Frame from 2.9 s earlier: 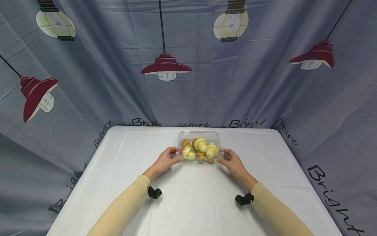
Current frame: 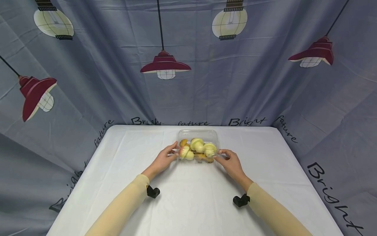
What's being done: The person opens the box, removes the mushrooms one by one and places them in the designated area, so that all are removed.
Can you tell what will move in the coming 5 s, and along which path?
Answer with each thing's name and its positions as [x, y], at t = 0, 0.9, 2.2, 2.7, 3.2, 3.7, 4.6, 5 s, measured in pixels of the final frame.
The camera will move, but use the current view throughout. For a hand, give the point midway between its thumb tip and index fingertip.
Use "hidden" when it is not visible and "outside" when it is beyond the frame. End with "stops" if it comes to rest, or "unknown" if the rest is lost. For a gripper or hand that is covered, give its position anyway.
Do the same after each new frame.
clear plastic clamshell box: [197, 147] [198, 149] [198, 148] [199, 148] [198, 148] [198, 150] [198, 154] [197, 156]
left hand: [181, 148] [182, 148] [180, 147] [180, 143] [181, 145] [181, 149] [178, 156] [178, 158]
right hand: [220, 156] [228, 145] [225, 139] [225, 134] stops

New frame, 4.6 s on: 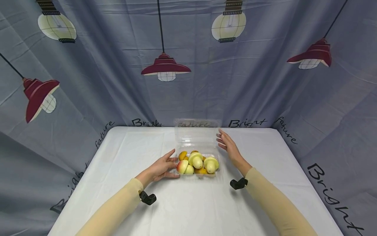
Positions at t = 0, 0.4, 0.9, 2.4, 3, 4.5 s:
right hand: [225, 132] [225, 133] [224, 136] [228, 137] [217, 139] [196, 162]

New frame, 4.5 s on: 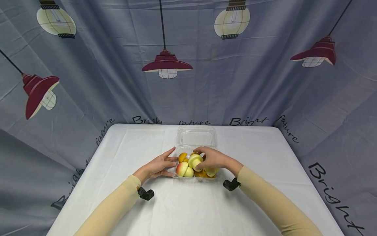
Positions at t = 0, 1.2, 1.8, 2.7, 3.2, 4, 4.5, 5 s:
cream mushroom with red-tinged cap: [196, 162] [196, 162] [200, 150] [231, 135] [237, 139] stops
right hand: [197, 161] [196, 162] [202, 150] [235, 135] [241, 137] [241, 140] stops

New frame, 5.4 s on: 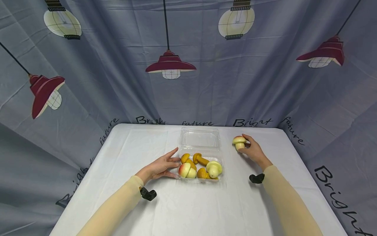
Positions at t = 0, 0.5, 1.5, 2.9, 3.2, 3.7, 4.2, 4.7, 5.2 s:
right hand: [245, 142] [245, 142] [249, 141] [243, 135] [233, 137] [213, 144] [199, 154] [193, 163] [190, 167]

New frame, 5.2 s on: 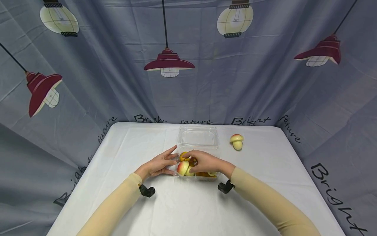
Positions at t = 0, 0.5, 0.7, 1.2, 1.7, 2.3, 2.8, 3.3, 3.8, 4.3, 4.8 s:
cream mushroom with red-tinged cap: [186, 168] [185, 168] [185, 168] [185, 169] [185, 169] [186, 167] [190, 157] [202, 144] [222, 136] [242, 131] [252, 132]
right hand: [189, 165] [188, 167] [187, 168] [186, 169] [186, 170] [187, 168] [193, 157] [205, 145] [224, 136] [245, 131] [255, 131]

